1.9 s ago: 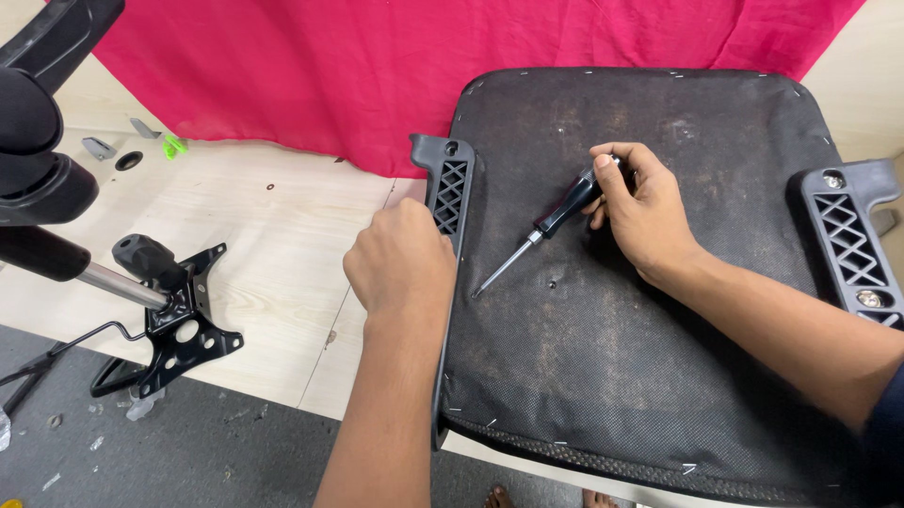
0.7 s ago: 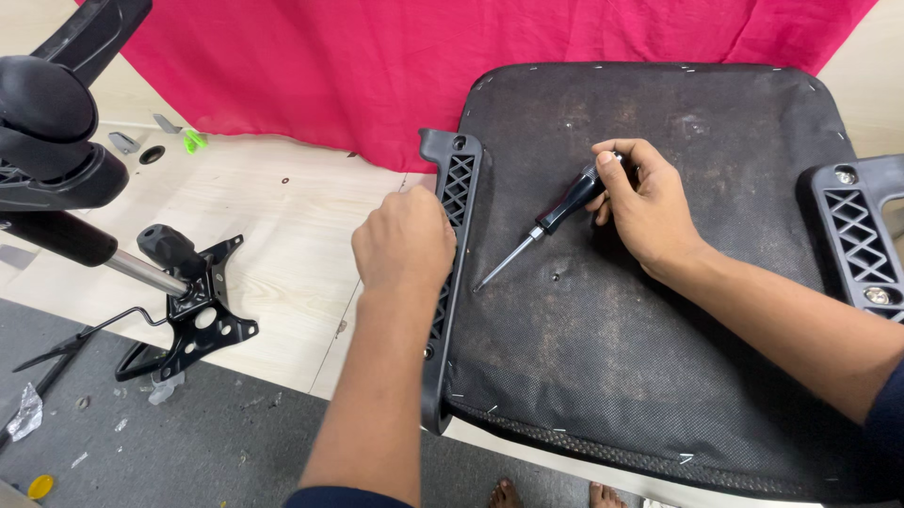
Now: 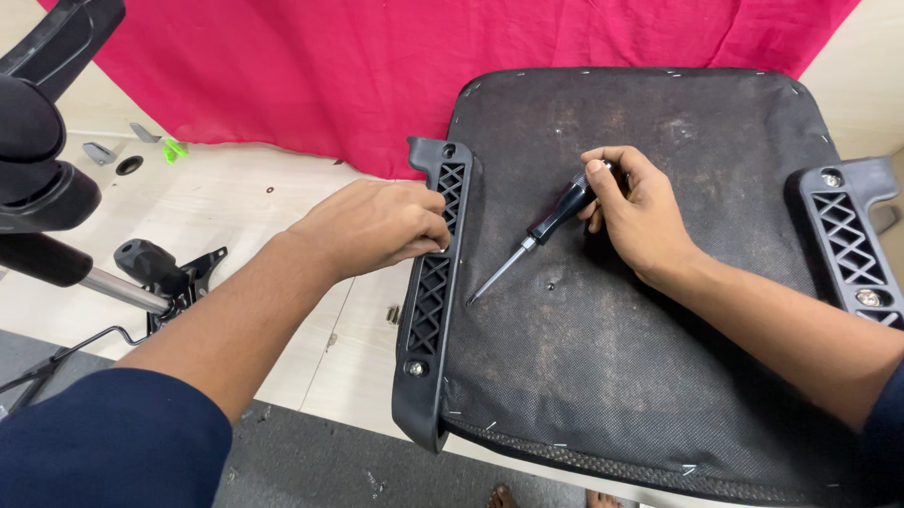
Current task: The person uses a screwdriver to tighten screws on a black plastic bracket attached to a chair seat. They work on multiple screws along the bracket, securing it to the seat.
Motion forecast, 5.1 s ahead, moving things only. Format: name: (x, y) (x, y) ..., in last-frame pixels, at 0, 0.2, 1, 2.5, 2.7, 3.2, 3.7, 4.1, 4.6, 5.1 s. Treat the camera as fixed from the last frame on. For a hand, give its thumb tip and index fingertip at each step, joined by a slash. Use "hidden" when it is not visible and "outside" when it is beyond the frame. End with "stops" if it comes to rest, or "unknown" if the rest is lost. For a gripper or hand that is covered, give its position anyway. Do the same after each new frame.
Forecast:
left hand: (434, 250)/(434, 246) (437, 252)/(435, 247) (434, 240)/(429, 228) (433, 244)/(425, 227) (434, 246)/(428, 238) (427, 239)/(422, 229) (441, 239)/(424, 251) (440, 237)/(423, 243) (431, 239)/(421, 234) (428, 245)/(428, 243)

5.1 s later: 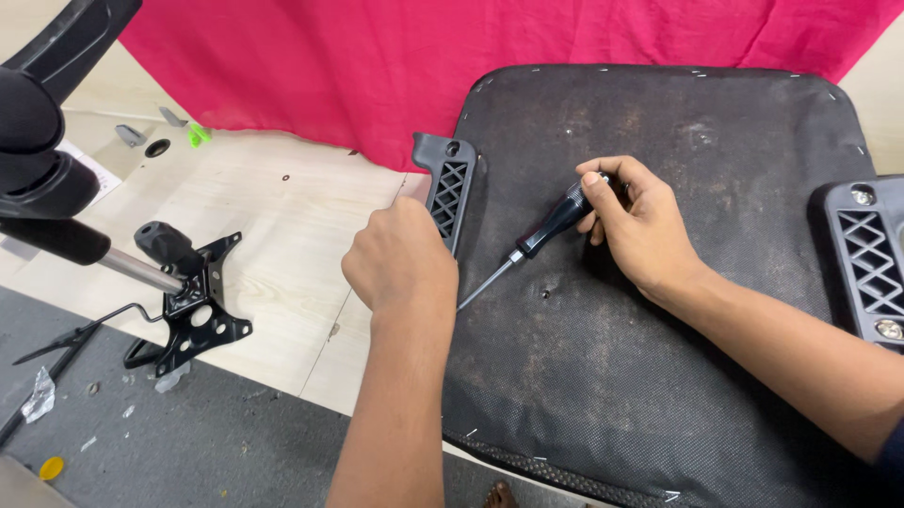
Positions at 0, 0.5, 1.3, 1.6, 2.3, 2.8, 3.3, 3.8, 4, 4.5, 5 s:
black-handled screwdriver: (530, 246) (529, 245) (524, 247) (524, 245) (528, 243) (541, 226) (533, 225) (530, 222) (533, 222) (540, 225) (542, 202)
left hand: (420, 247)/(420, 244) (425, 242)/(415, 252) (427, 250)/(411, 245) (433, 244)/(416, 251) (429, 247)/(415, 250) (424, 240)/(422, 234) (430, 239)/(420, 228) (426, 251)/(420, 251) (410, 244)/(416, 247) (423, 244)/(419, 238) (434, 230)/(420, 271)
right hand: (586, 180)/(576, 174) (585, 180)/(576, 175) (582, 182)/(572, 177) (582, 181)/(573, 176) (587, 180)/(577, 175) (603, 164)/(592, 151) (593, 164)/(586, 156) (594, 160)/(589, 153) (595, 158)/(592, 153) (610, 164)/(622, 144) (581, 153)/(590, 97)

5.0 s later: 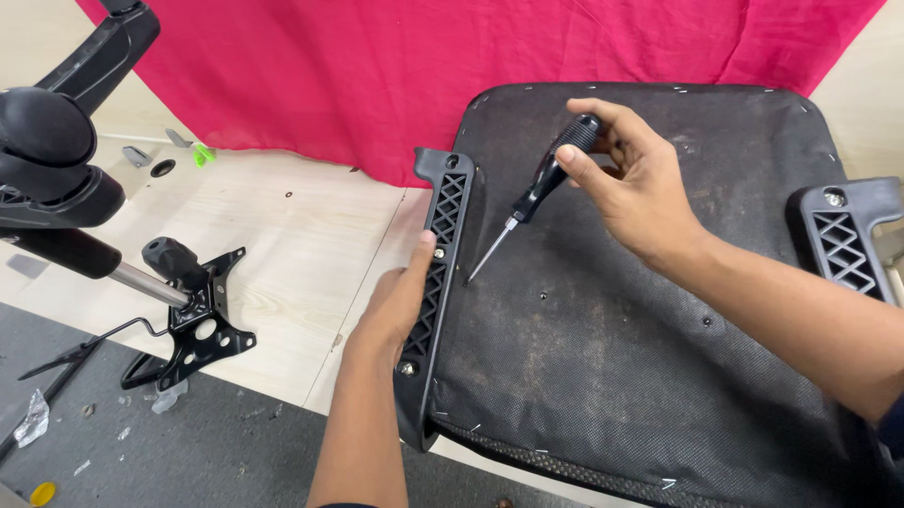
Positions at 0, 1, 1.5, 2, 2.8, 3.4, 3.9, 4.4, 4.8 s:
black-handled screwdriver: (528, 203) (473, 177) (459, 176) (440, 186) (434, 198) (446, 199) (438, 194) (416, 165) (409, 168)
left hand: (428, 234)/(415, 276) (456, 255)/(437, 283) (446, 259)/(440, 277) (444, 259)/(442, 273) (434, 255)/(448, 268) (437, 249)/(434, 266) (428, 246)/(444, 270) stops
right hand: (562, 156)/(569, 108) (473, 149)/(483, 44) (462, 152)/(482, 53) (439, 164)/(445, 73) (435, 197)/(426, 116) (451, 197)/(450, 122) (447, 185)/(429, 115) (394, 135)/(386, 80) (399, 135)/(365, 85)

